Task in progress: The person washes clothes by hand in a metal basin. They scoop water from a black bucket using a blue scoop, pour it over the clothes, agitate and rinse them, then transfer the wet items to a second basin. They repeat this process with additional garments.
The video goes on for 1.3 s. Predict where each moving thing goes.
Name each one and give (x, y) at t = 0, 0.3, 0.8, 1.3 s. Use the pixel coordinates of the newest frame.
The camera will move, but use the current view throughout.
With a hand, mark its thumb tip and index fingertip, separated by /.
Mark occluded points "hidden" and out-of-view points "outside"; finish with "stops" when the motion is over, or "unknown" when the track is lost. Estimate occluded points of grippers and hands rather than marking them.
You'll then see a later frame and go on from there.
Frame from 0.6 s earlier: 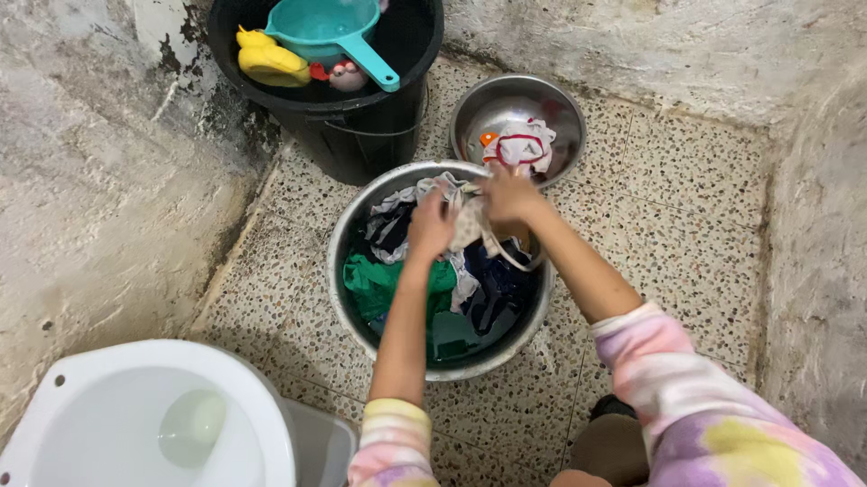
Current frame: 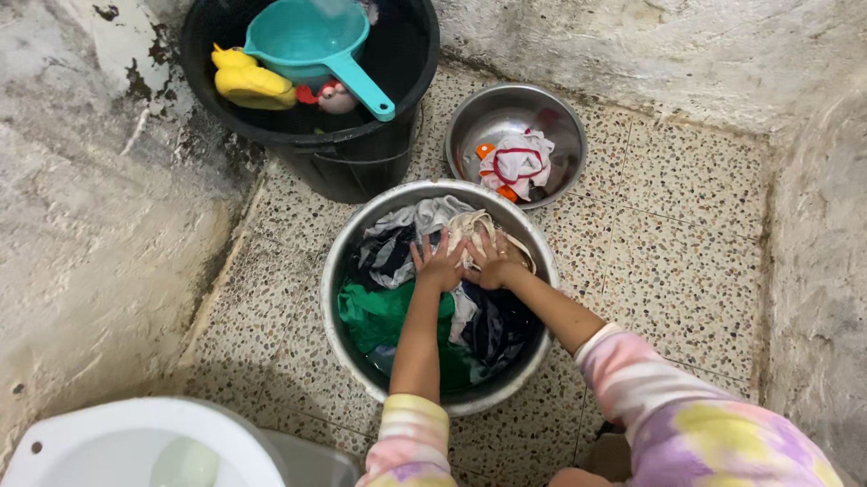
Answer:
beige garment with straps: (470, 231) (467, 230) (466, 227) (490, 244)
left hand: (464, 271)/(465, 241) (461, 266)/(462, 236) (452, 262)/(456, 245) (483, 265)/(479, 245)
right hand: (462, 275)/(468, 241) (463, 269)/(465, 234) (470, 264)/(468, 243) (509, 204)/(500, 188)

